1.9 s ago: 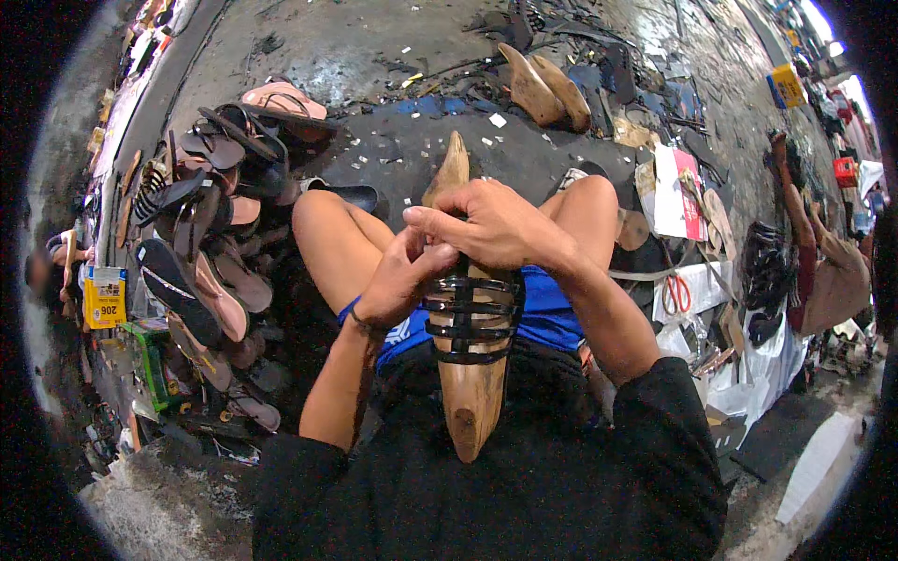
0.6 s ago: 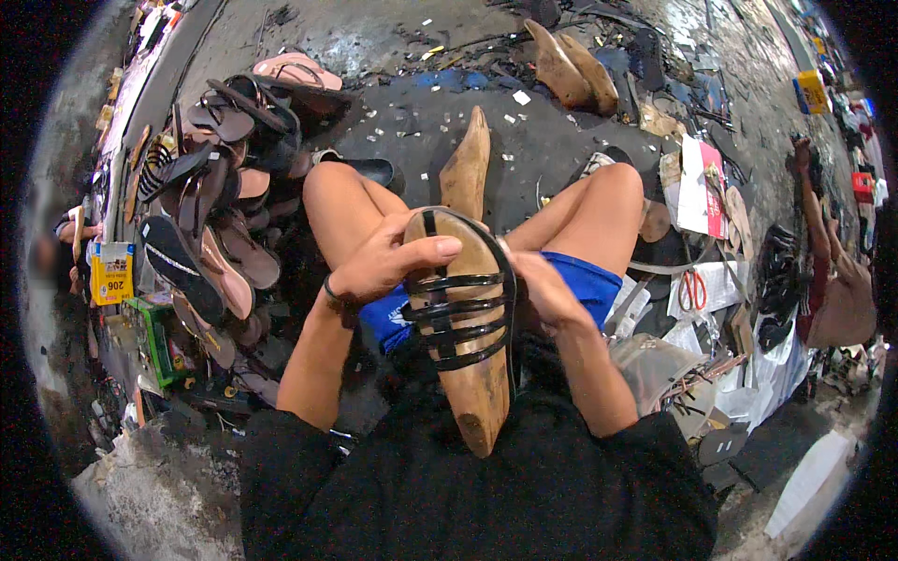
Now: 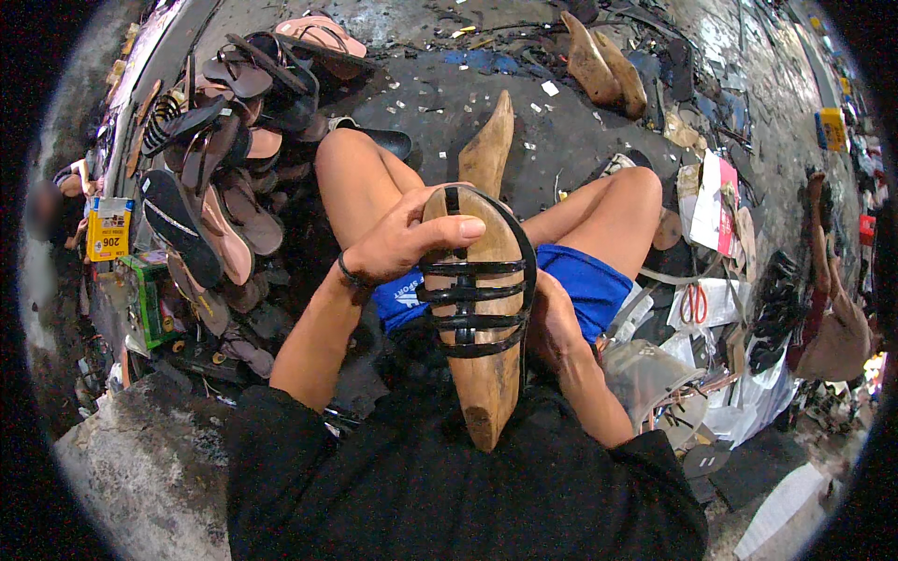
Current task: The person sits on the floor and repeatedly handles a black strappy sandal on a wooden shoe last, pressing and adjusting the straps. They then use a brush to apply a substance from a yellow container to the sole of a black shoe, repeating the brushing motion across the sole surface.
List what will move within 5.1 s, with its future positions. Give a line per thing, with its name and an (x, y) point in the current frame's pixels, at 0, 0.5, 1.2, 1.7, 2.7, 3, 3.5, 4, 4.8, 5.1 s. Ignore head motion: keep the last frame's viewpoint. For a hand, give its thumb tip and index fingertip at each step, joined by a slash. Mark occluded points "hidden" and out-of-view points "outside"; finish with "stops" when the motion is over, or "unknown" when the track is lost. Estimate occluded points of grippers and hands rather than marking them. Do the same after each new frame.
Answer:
black strappy sandal: (478, 297) (473, 297) (503, 299) (497, 296) (475, 298) (462, 299) (450, 308) (437, 305) (441, 311) (446, 311)
wooden shoe last: (481, 330) (476, 327) (501, 332) (496, 331) (478, 333) (468, 329) (455, 334) (443, 333) (447, 336) (453, 337)
left hand: (476, 222)/(493, 222) (471, 221)/(486, 226) (452, 238)/(495, 241) (460, 271)/(484, 263) (424, 196)/(456, 191) (452, 233)/(477, 222) (434, 242)/(464, 221) (399, 244)/(428, 228) (397, 247)/(423, 229) (419, 248)/(450, 224)
right hand: (522, 268)/(493, 261) (519, 296)/(488, 296) (462, 205)/(485, 211) (465, 201)/(477, 209) (435, 184)/(445, 177) (519, 204)/(486, 215) (494, 256)/(468, 267) (486, 278)/(456, 292) (486, 269)/(460, 282) (489, 250)/(463, 265)

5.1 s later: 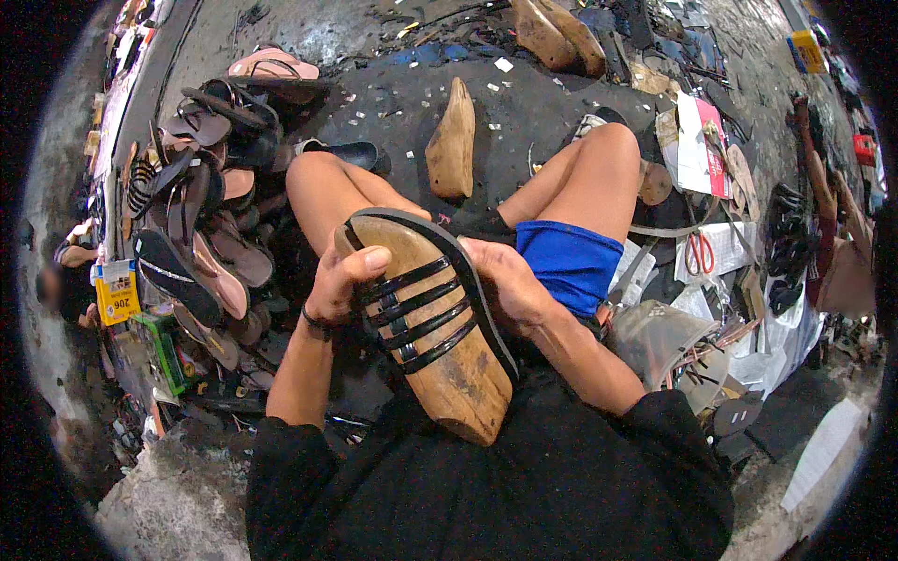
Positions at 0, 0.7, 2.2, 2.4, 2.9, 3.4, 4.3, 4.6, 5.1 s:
black strappy sandal: (424, 309) (507, 281) (489, 286) (493, 279) (522, 256) (524, 265) (523, 264) (532, 264) (524, 262)
wooden shoe last: (435, 332) (504, 314) (510, 313) (533, 313) hidden hidden hidden hidden hidden
left hand: (379, 252)/(412, 223) (456, 200)/(496, 199) (466, 240)/(495, 240) (463, 224)/(504, 230) (499, 206)/(522, 200) (526, 227)/(522, 208) (515, 269)/(521, 211) (526, 274)/(524, 204) (511, 284)/(512, 199)
right hand: (458, 240)/(437, 259) (446, 184)/(471, 180) (458, 184)/(467, 192) (515, 166)/(497, 157) (568, 213)/(566, 181) (555, 227)/(563, 191) (556, 275)/(557, 203) (547, 271)/(565, 200) (554, 295)/(558, 194)

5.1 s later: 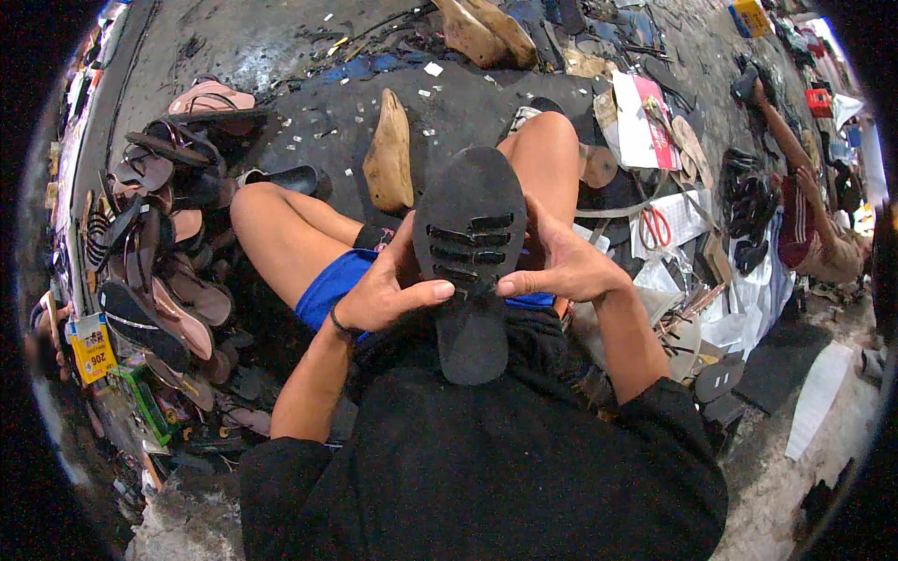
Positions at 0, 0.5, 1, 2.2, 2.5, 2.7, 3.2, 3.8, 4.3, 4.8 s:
black strappy sandal: (470, 264) (467, 267) (464, 259) (286, 184) (107, 262) (108, 279) stops
wooden shoe last: hidden hidden hidden (322, 192) (373, 128) (462, 99) (470, 91) stops
wooden shoe last: (389, 153) (389, 153) (389, 153) (389, 153) (389, 153) (389, 153) (389, 153) (389, 153) (389, 153) (414, 136)
black strappy sandal: hidden hidden hidden hidden hidden hidden hidden outside outside (256, 208)
left hand: (454, 289)/(446, 204) (460, 293)/(440, 212) (462, 268)/(444, 206) (209, 209)/(249, 160) (72, 300)/(76, 270) (72, 345)/(68, 343) (287, 131)/(292, 117) (410, 161)/(419, 160) (286, 58)/(325, 49) (192, 218)/(231, 156)
right hand: (500, 294)/(493, 192) (477, 292)/(480, 196) (473, 265)/(480, 189) (347, 258)/(358, 182) (397, 152)/(416, 119) (462, 105)/(482, 96) (560, 27)/(576, 28) outside/(521, 6) (425, 7)/(416, 7) (383, 197)/(417, 144)

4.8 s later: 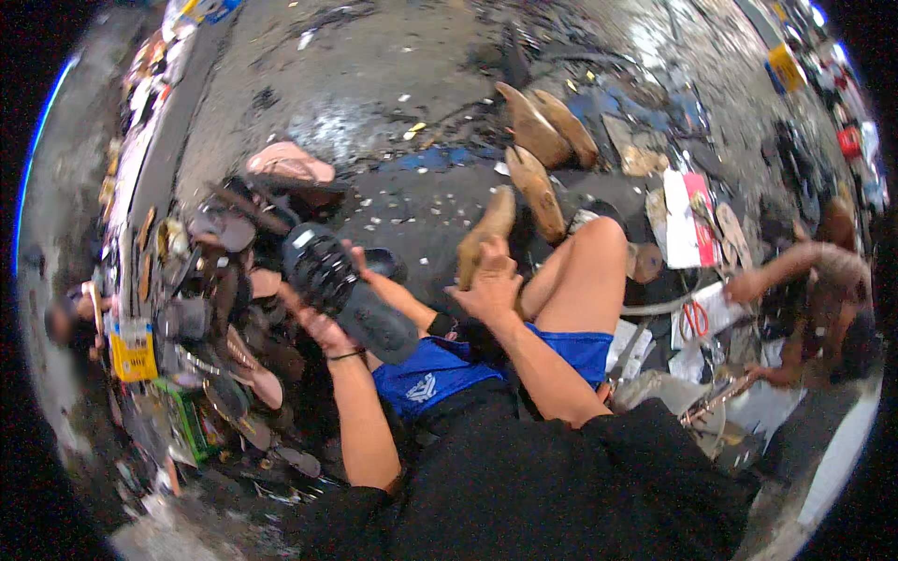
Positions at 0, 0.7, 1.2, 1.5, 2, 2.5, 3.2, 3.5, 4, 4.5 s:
wooden shoe last: (487, 236) (451, 366) (466, 371) (460, 367) (449, 385) (467, 402) (464, 405) (461, 405) (480, 408) (483, 405)
black strappy sandal: (344, 290) (411, 313) (438, 342) (432, 345) (432, 360) (456, 377) (450, 381) (446, 381) (470, 384) (474, 384)
left hand: (282, 288)/(322, 237) (359, 312)/(417, 285) (406, 305)/(429, 288) (413, 302)/(425, 305) (422, 300)/(436, 297) (451, 327)/(470, 318) (434, 331)/(456, 316) (430, 329)/(453, 320) (419, 313)/(466, 313) (426, 360)/(452, 344)
right hand: (453, 286)/(488, 242) (469, 417)/(483, 361) (482, 424)/(496, 376) (481, 418)/(493, 372) (516, 359)/(489, 337) (488, 320)/(460, 329) (482, 361)/(458, 367) (477, 373)/(456, 383) (429, 313)/(455, 322) (438, 316)/(450, 326)

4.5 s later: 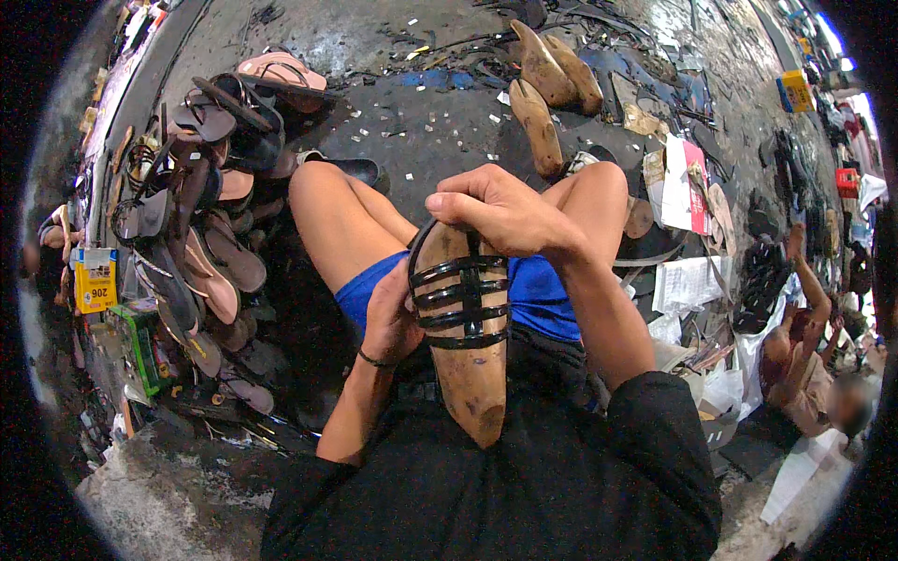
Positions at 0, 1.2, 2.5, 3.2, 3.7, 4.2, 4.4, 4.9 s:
wooden shoe last: (466, 327) (444, 327) (424, 338) (439, 326) (490, 330) (478, 329) (476, 330) (469, 330)
black strappy sandal: (460, 297) (433, 301) (413, 313) (431, 301) (484, 303) (473, 301) (469, 303) (465, 303)
left hand: (407, 266)/(437, 254) (441, 241)/(454, 234) (403, 254)/(427, 241) (434, 233)/(447, 212) (430, 256)/(464, 258) (425, 285)/(446, 271) (421, 306)/(444, 286) (428, 329)/(446, 311)
right hand: (432, 203)/(440, 226) (463, 350)/(469, 321) (448, 263)/(422, 283) (480, 235)/(466, 232) (461, 218)/(480, 231) (446, 226)/(458, 235) (442, 221)/(451, 230) (444, 223)/(461, 237)

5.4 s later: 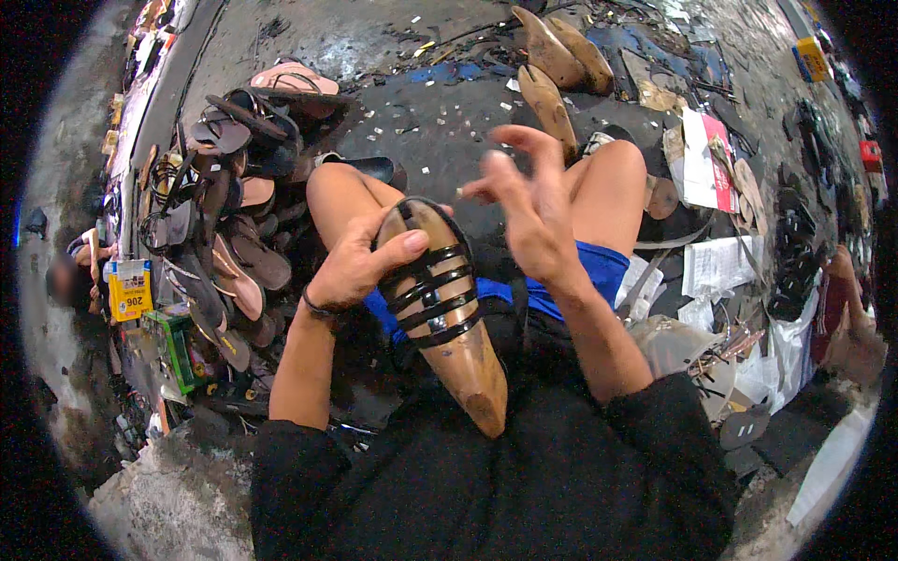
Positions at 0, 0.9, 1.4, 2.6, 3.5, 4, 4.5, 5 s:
wooden shoe last: (443, 318) (427, 337) (425, 341) hidden hidden hidden hidden hidden
black strappy sandal: (431, 292) (415, 314) (409, 316) (484, 263) (505, 267) (495, 270) (489, 260) (493, 260)
left hand: (427, 238)/(445, 213) (378, 258)/(403, 240) (367, 266)/(391, 255) (428, 222)/(483, 216) (498, 235)/(467, 205) (490, 276)/(484, 212) (477, 286)/(468, 207) (486, 286)/(472, 206)
right hand: (467, 169)/(461, 164) (441, 270)/(425, 286) (444, 294)/(430, 314) (531, 238)/(525, 184) (508, 262)/(536, 201) (519, 272)/(527, 217) (515, 282)/(520, 217) (508, 285)/(522, 220)

